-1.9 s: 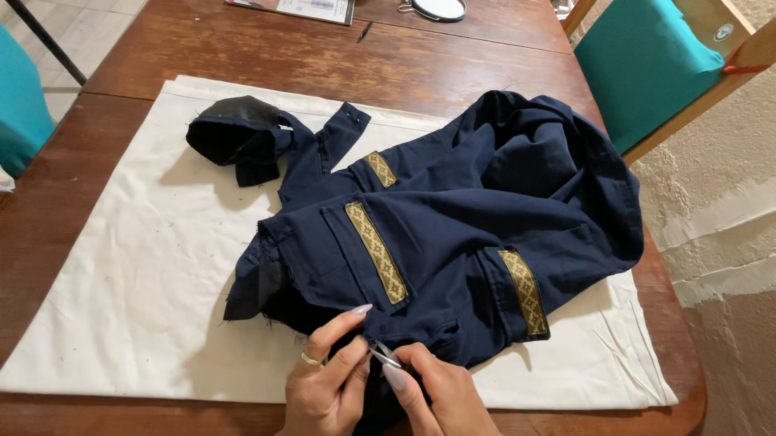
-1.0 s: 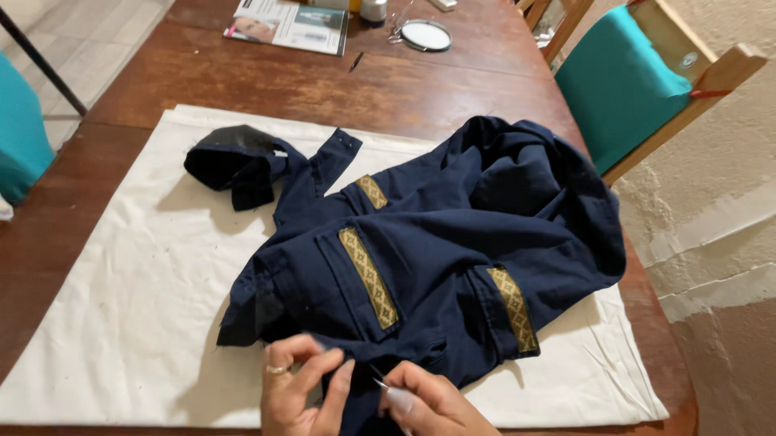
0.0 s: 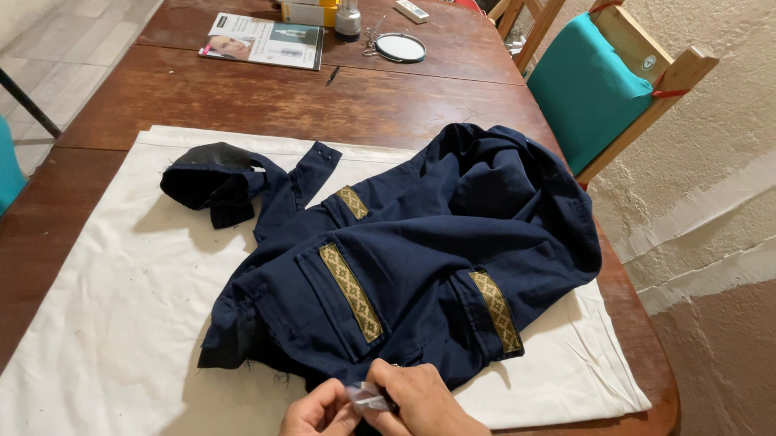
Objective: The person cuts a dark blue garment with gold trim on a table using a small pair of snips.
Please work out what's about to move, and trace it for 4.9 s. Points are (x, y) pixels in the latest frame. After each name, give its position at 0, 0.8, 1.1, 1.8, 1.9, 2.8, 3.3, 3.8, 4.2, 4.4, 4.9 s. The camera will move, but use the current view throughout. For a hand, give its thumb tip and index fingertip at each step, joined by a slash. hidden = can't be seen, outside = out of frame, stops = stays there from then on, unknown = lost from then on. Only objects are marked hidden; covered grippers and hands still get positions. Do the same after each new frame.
small thread snips: (376, 398) (374, 402) (376, 404) (397, 384) (396, 382) (411, 372) (412, 370) (465, 385) (441, 395) (446, 401) (439, 389)
left hand: (363, 402)/(357, 414) (365, 403)/(369, 411) (362, 404)/(369, 410) (370, 390)/(362, 405) (369, 392)/(363, 403) (397, 384)/(386, 398) (403, 373)/(389, 389) (407, 359)/(394, 374) (406, 363)/(397, 378) stops
right hand: (368, 408)/(377, 396) (379, 407)/(382, 393) (378, 411)/(383, 397) (376, 371)/(399, 394) (376, 372)/(395, 390) (393, 375)/(400, 386) (394, 380)/(378, 361) (462, 386)/(435, 367) (450, 413)/(429, 385) (449, 388)/(419, 399) (442, 375)/(414, 392)

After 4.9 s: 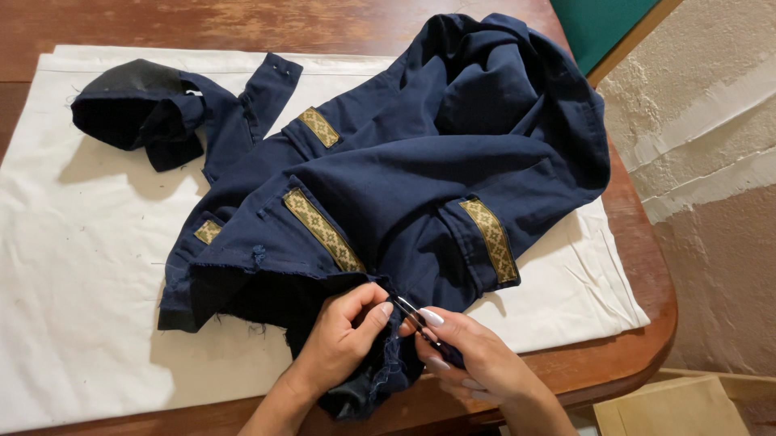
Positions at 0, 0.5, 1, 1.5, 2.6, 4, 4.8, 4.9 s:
dark blue garment with gold trim: (398, 189) (398, 188) (397, 189) (396, 196) (311, 123) (340, 182) stops
small thread snips: (426, 329) (424, 330) (424, 331) (500, 274) hidden (418, 314) (375, 373) (372, 373)
left hand: (391, 305)/(382, 324) (392, 312)/(386, 326) (391, 313)/(384, 329) (284, 361)/(295, 373) (256, 312)/(290, 310) (325, 346)/(347, 362) (327, 342)/(363, 356) (325, 342)/(361, 362)
right hand: (427, 315)/(399, 334) (423, 317)/(406, 339) (417, 319)/(413, 344) (491, 273)/(502, 281) unknown

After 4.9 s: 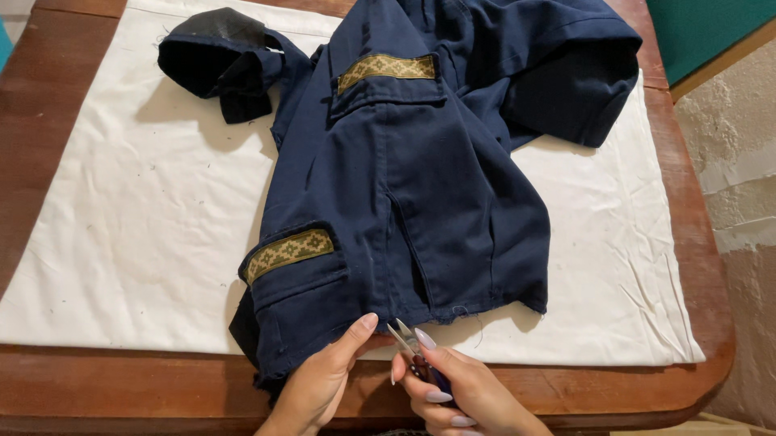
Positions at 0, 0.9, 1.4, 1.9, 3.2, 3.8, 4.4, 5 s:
small thread snips: (416, 355) (412, 353) (409, 354) (409, 354) (407, 353) (407, 351) (406, 350) (427, 338)
left hand: (372, 315)/(405, 342) (378, 315)/(401, 315) (379, 315)/(394, 305) (377, 312)/(390, 300) (376, 311)/(390, 300) (375, 313)/(388, 301) (375, 312)/(382, 294) (379, 306)/(363, 365)
right hand: (420, 334)/(394, 375) (410, 336)/(398, 372) (408, 336)/(399, 371) (409, 335)/(394, 367) (405, 334)/(397, 367) (406, 331)/(393, 365) (404, 328)/(396, 363) (402, 340)/(419, 375)

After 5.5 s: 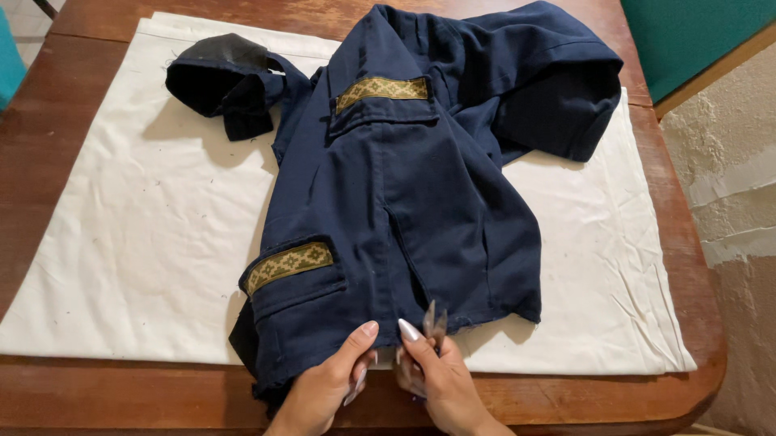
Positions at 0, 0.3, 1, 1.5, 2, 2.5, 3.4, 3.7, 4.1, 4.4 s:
dark blue garment with gold trim: (406, 176) (407, 175) (414, 167) (412, 167) (421, 171) (416, 179) (420, 187) stops
small thread snips: (434, 332) (444, 334) (478, 333) (558, 262) (389, 183) (424, 235) (490, 277) (436, 359) (435, 344) (435, 344)
left hand: (376, 321)/(361, 373) (376, 320)/(373, 364) (400, 302)/(406, 287) (381, 296)/(381, 302) (423, 306)/(448, 309) (412, 295)/(395, 310) (405, 309)/(402, 335) (398, 316)/(383, 338) (410, 327)/(403, 349) (414, 329)/(412, 347)
right hand: (403, 328)/(411, 363) (413, 329)/(431, 361) (444, 343)/(466, 329) (556, 260)/(559, 258) (423, 177)/(417, 174) (400, 236)/(393, 222) (483, 278)/(460, 288) (434, 370)/(417, 367) (430, 350)/(427, 387) (430, 351)/(430, 387)

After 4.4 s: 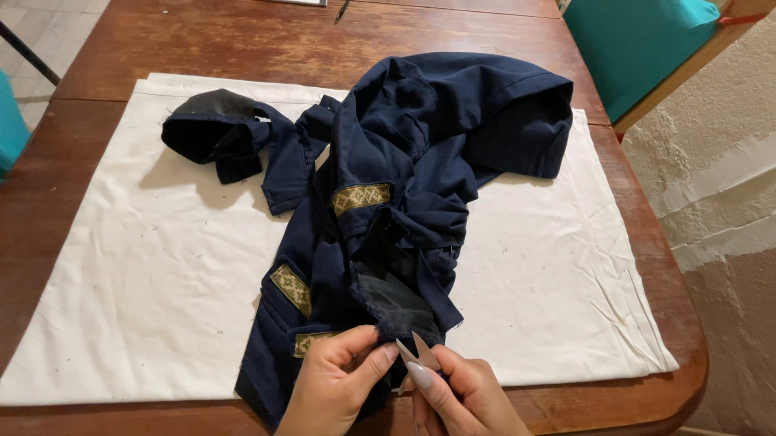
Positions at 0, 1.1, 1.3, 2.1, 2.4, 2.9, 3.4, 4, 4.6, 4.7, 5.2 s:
small thread snips: (420, 361) (426, 356) (428, 354) (439, 354) (437, 351) (441, 351) (437, 353) (434, 342) (426, 342) stops
left hand: (398, 347)/(397, 365) (404, 348)/(376, 375) (407, 348)/(404, 366) (408, 337)/(396, 349) (407, 334)/(401, 331) (414, 339)/(410, 336) (409, 340)/(398, 345) (410, 340)/(400, 348) stops
right hand: (414, 368)/(418, 403) (422, 364)/(419, 390) (423, 360)/(416, 381) (436, 364)/(445, 344) (434, 363)/(447, 338) (438, 365)/(451, 346) (416, 367)/(451, 351) (428, 349)/(443, 358) (427, 343)/(442, 373) stops

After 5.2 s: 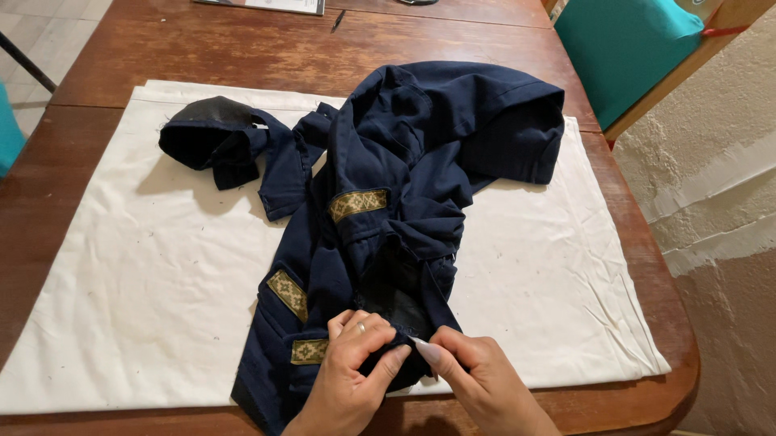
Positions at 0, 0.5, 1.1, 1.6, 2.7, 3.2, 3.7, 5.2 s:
small thread snips: (422, 346) (427, 349) (421, 348) (414, 339) (418, 353) (422, 370) (425, 368) (436, 383)
left hand: (408, 347)/(394, 357) (408, 350)/(398, 356) (410, 348)/(394, 352) (416, 352)/(404, 357) (407, 359)/(401, 359) (402, 367)/(390, 363) (402, 367)/(392, 366) (394, 362)/(377, 367)
right hand: (423, 347)/(441, 375) (428, 358)/(441, 364) (423, 350)/(442, 368) (418, 343)/(444, 362) (418, 363)/(421, 346) (424, 378)/(419, 349) (414, 377)/(422, 346) (413, 396)/(422, 355)

